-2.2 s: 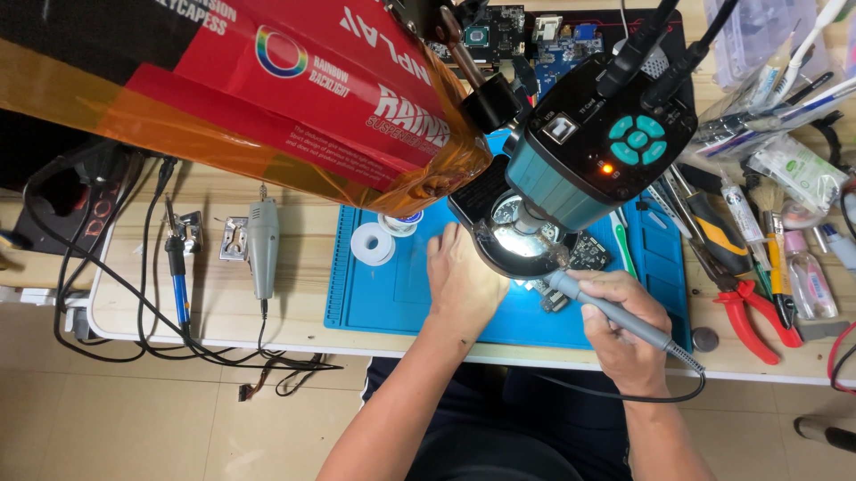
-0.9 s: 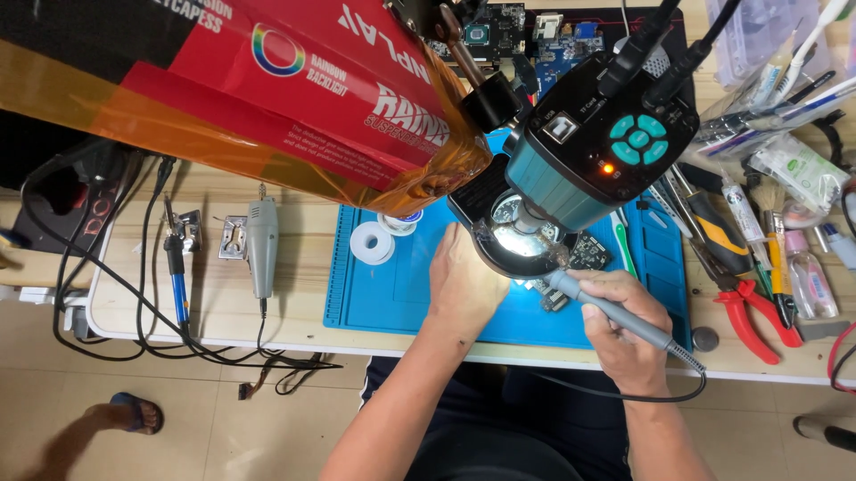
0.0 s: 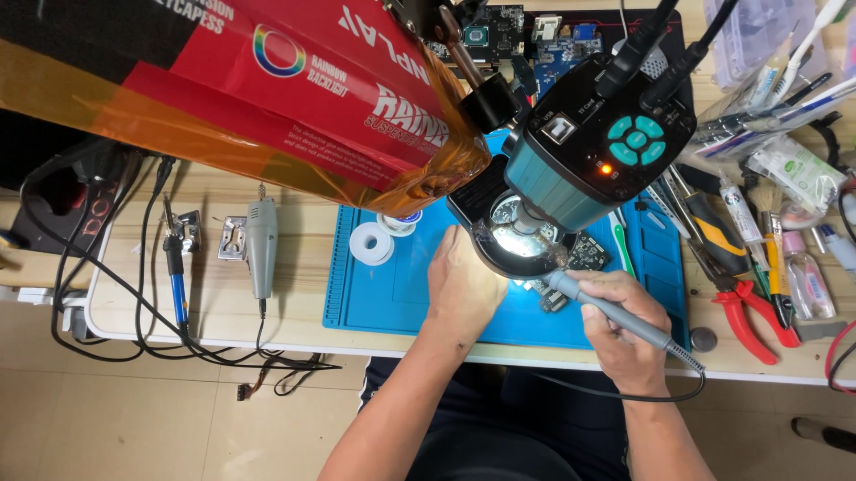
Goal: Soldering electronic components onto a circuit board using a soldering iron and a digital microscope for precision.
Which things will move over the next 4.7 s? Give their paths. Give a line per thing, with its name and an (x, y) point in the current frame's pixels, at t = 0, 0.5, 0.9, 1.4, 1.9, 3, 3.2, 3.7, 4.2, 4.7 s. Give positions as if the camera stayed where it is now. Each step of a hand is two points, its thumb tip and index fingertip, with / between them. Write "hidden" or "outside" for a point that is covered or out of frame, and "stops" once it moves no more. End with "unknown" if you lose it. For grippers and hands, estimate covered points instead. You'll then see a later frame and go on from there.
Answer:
left hand: (490, 259)/(485, 248) (489, 258)/(487, 249) (490, 257)/(487, 243) (490, 258)/(488, 241) (491, 257)/(489, 239) (492, 254)/(490, 240) (494, 255)/(490, 235) stops

